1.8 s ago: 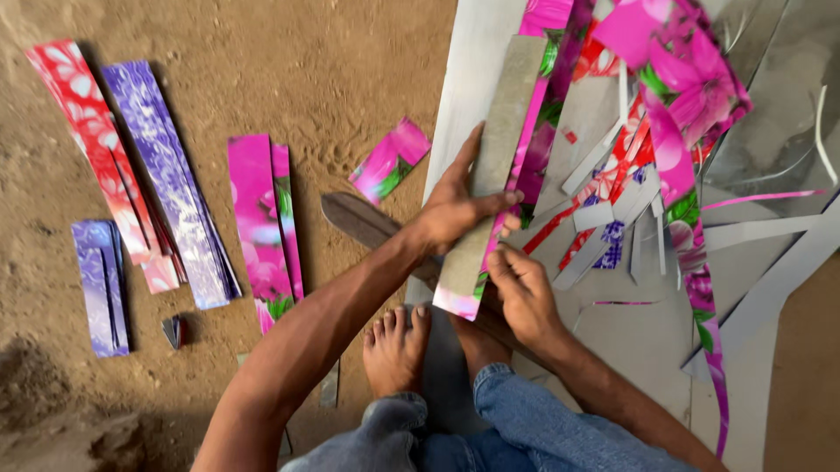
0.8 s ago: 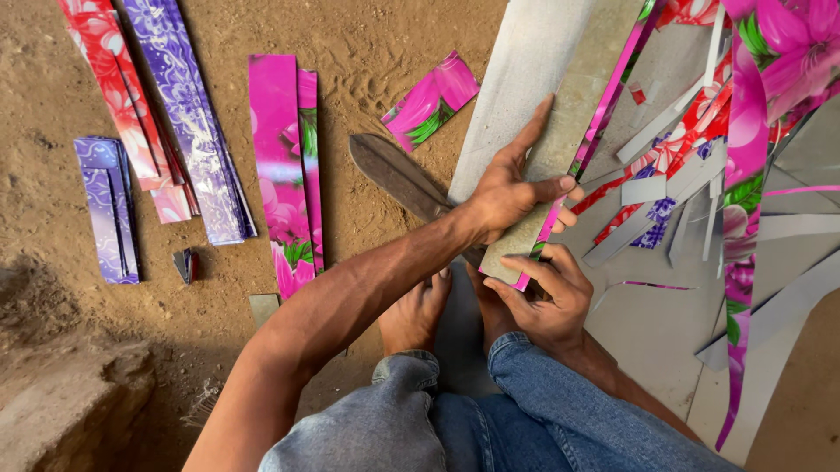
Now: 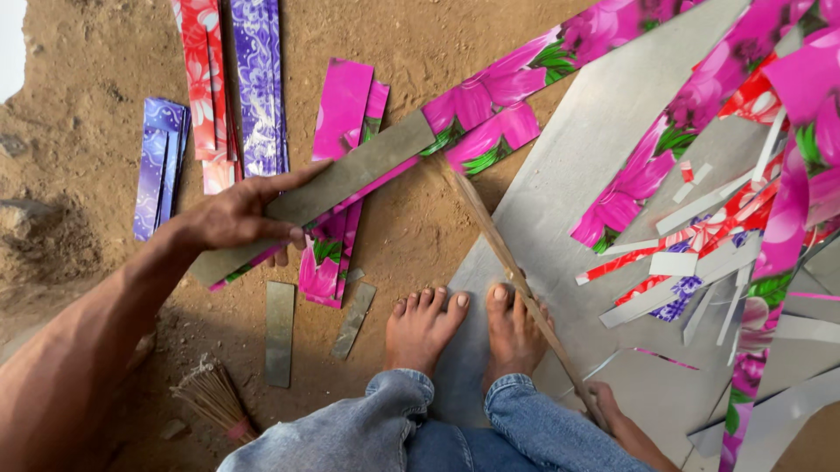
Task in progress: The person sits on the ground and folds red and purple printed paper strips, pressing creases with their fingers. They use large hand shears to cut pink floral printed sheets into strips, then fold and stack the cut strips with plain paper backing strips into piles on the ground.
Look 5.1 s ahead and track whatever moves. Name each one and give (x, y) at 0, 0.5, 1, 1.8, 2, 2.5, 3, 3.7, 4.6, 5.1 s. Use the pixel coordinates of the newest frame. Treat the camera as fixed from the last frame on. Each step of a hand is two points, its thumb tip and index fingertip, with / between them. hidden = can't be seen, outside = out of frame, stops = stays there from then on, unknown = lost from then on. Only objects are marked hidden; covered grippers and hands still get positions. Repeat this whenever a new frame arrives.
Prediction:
flat metal template strip: (315, 197) (352, 236) (352, 234) (310, 162) (295, 151) (518, 151) (616, 192) (617, 197) (354, 159) (352, 236)
large hand shears: (512, 269) (515, 271) (512, 270) (489, 259) (489, 259) (489, 259) (489, 259) (489, 259) (504, 277) (513, 267)
long pink floral strip: (486, 98) (507, 132) (505, 135) (576, 84) (603, 65) (587, 138) (661, 188) (655, 194) (454, 126) (435, 203)
left hand: (302, 240)/(332, 159) (332, 280)/(353, 210) (335, 278)/(355, 205) (326, 207)/(289, 169) (329, 203)/(283, 157) (508, 192)/(524, 129) (624, 233)/(613, 144) (614, 234)/(611, 150) (329, 199)/(363, 123) (330, 274)/(352, 209)
right hand: (578, 422)/(577, 389) (569, 391)/(571, 363) (566, 384)/(571, 382) (531, 202)/(531, 162) (514, 129)/(487, 102) (545, 256)/(524, 236) (513, 330)/(554, 297) (517, 309)/(549, 284) (557, 411)/(560, 402) (570, 396)/(575, 374)

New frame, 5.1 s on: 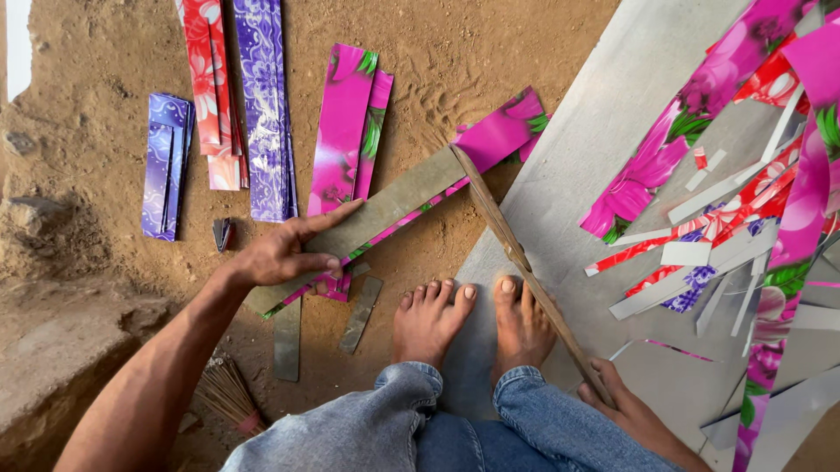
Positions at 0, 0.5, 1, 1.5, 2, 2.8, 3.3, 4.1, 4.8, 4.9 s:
flat metal template strip: (357, 229) (351, 228) (298, 196) (315, 149) (329, 112) (628, 179) (625, 189) (566, 139) (354, 239) (355, 241)
large hand shears: (520, 260) (513, 253) (503, 251) (528, 245) (528, 245) (528, 245) (528, 245) (528, 245) (517, 262) (517, 263)
long pink floral strip: (440, 194) (432, 197) (332, 186) (338, 147) stops
long pink floral strip: (682, 125) (682, 125) (682, 125) (682, 125) (717, 131) (672, 169) (665, 180) (603, 128) (533, 134) (532, 134)
left hand: (336, 268)/(357, 203) (332, 267)/(352, 199) (294, 264)/(291, 177) (333, 209)/(300, 180) (374, 202)/(314, 122) (624, 224)/(608, 144) (631, 212)/(624, 137) (552, 189)/(576, 99) (335, 280)/(358, 210) (337, 282)/(356, 215)
right hand: (579, 389)/(584, 367) (578, 376)/(581, 355) (554, 373)/(591, 374) (605, 202)/(711, 153) (644, 224)/(646, 211) (524, 305)/(557, 272) (527, 305)/(561, 274) (538, 345)/(578, 305) (573, 401)/(577, 381) (571, 399)/(576, 377)

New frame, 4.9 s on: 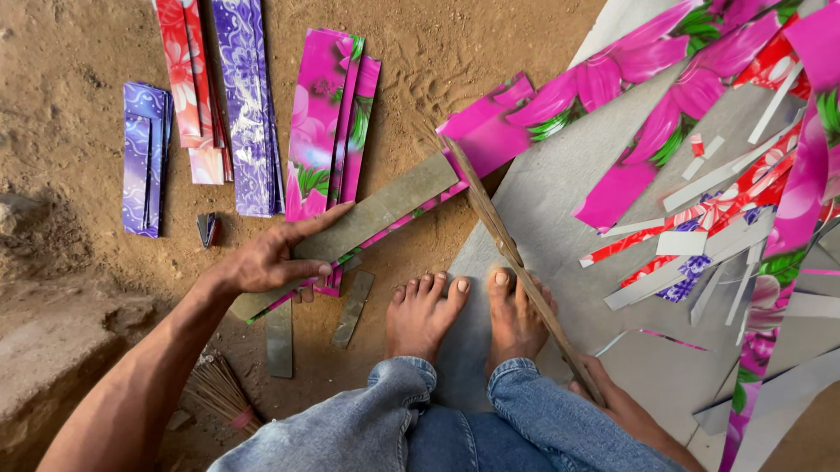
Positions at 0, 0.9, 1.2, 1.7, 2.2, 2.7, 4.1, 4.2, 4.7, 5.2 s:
flat metal template strip: (345, 233) (286, 153) (287, 148) (439, 115) (538, 120) (610, 90) (674, 183) (671, 187) (656, 161) (324, 146)
long pink floral strip: (525, 121) (605, 90) (605, 90) (605, 90) (605, 90) (649, 106) (708, 191) (707, 190) (691, 161) (429, 111)
left hand: (328, 275)/(346, 206) (310, 214)/(261, 162) (308, 199)/(266, 173) (381, 194)/(390, 114) (534, 129)/(575, 163) (584, 170)/(580, 87) (669, 227)/(689, 132) (667, 226)/(689, 133) (644, 194)/(688, 104) (299, 186)/(328, 115)
right hand: (565, 388)/(570, 366) (550, 334)/(570, 317) (513, 175)/(505, 116) (546, 241)/(549, 215) (590, 223)/(561, 213) (513, 230)/(533, 224) (535, 284)/(579, 259) (536, 281)/(578, 259) (527, 269)/(583, 236) (550, 380)/(555, 377)

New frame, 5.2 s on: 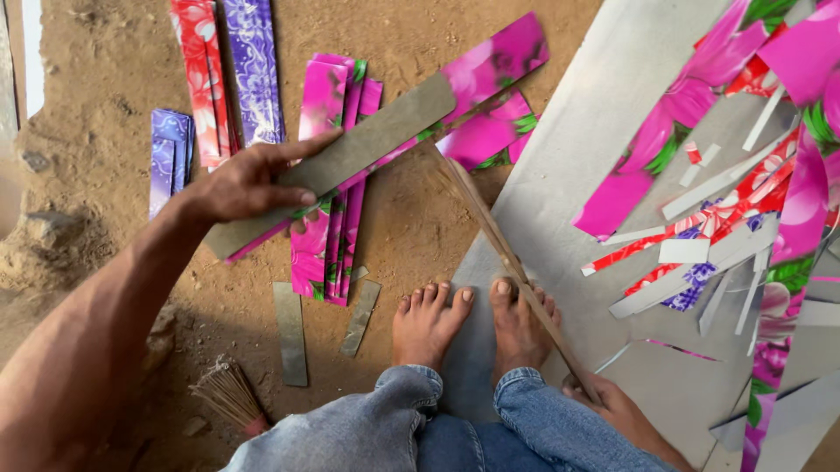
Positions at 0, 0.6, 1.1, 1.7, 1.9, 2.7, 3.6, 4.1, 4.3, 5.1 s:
flat metal template strip: (335, 164) (354, 231) (352, 231) (298, 171) (301, 170) (584, 179) (624, 186) (620, 178) (625, 176) (331, 225)
large hand shears: (512, 266) (517, 257) (511, 251) (502, 249) (502, 249) (502, 249) (502, 249) (502, 249) (502, 249) (523, 263)
long pink floral strip: (433, 128) (434, 199) (431, 199) (326, 158) hidden hidden hidden hidden hidden hidden
long pink floral strip: (676, 118) (676, 118) (676, 118) (676, 118) (676, 118) (688, 99) (660, 181) (653, 173) (658, 170) (487, 121)
left hand: (311, 201)/(338, 135) (335, 267)/(353, 205) (330, 267)/(348, 206) (324, 223)/(286, 187) (318, 216)/(285, 196) (605, 212)/(599, 130) (633, 216)/(628, 137) (629, 213)/(628, 129) (632, 213)/(634, 125) (323, 258)/(344, 190)
right hand: (561, 392)/(566, 389) (574, 376)/(573, 352) (566, 355)/(580, 365) (593, 271)/(622, 259) (588, 205)/(683, 154) (547, 268)/(527, 254) (521, 306)/(548, 285) (516, 305)/(545, 282) (516, 304)/(541, 284) (596, 405)/(604, 371)

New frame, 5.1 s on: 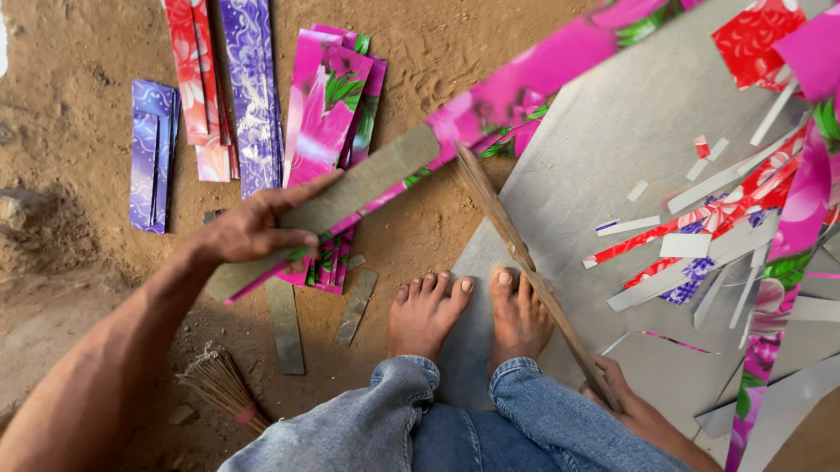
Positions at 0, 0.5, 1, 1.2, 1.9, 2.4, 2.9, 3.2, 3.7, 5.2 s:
flat metal template strip: (324, 210) (357, 229) (343, 214) (293, 165) (318, 108) (513, 188) (601, 156) (621, 163) (634, 164) (346, 223)
large hand shears: (518, 253) (512, 251) (505, 251) (492, 246) (505, 249) stops
long pink floral strip: (492, 105) (524, 128) (603, 75) (603, 75) (653, 85) (630, 109) (642, 148) (653, 155) (664, 167) (435, 186)
left hand: (316, 245)/(339, 174) (345, 264)/(367, 194) (329, 269)/(325, 186) (320, 215)/(274, 157) (353, 180)/(290, 101) (544, 177)/(555, 111) (607, 201)/(597, 98) (627, 197)/(618, 91) (635, 205)/(625, 114) (329, 263)/(345, 193)
right hand: (585, 394)/(593, 361) (566, 384)/(572, 364) (562, 372)/(587, 381) (555, 367)/(581, 358) (535, 132)/(524, 127) (555, 234)/(553, 224) (560, 287)/(596, 248) (514, 313)/(588, 258) (527, 299)/(562, 268) (566, 370)/(565, 355)

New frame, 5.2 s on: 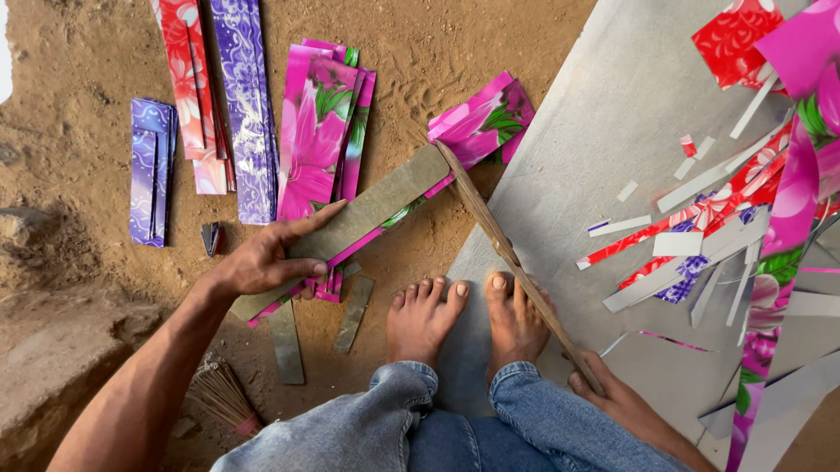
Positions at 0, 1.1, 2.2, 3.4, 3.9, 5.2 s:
flat metal template strip: (341, 232) (286, 174) (315, 185) (315, 185) (331, 159) (770, 287)
large hand shears: (505, 252) (484, 245) (484, 245) (484, 245) (481, 238) (531, 292)
long pink floral strip: (427, 194) (321, 169) hidden hidden hidden hidden
small pink floral offcuts: (492, 121) (492, 121) (462, 118) (656, 159) (748, 156) (748, 156)
stack of pink floral strips: (322, 157) (322, 157) (322, 157) (322, 157) (322, 167) outside
left hand: (326, 273)/(341, 203) (310, 227)/(256, 174) (482, 298)/(487, 269) (461, 328)/(481, 281) (350, 188)/(276, 131) (658, 262)/(758, 162)
right hand: (566, 374)/(566, 359) (550, 316)/(561, 286) (466, 136)/(481, 94) (614, 215)/(656, 198) (513, 317)/(542, 273) (671, 260)/(757, 206)

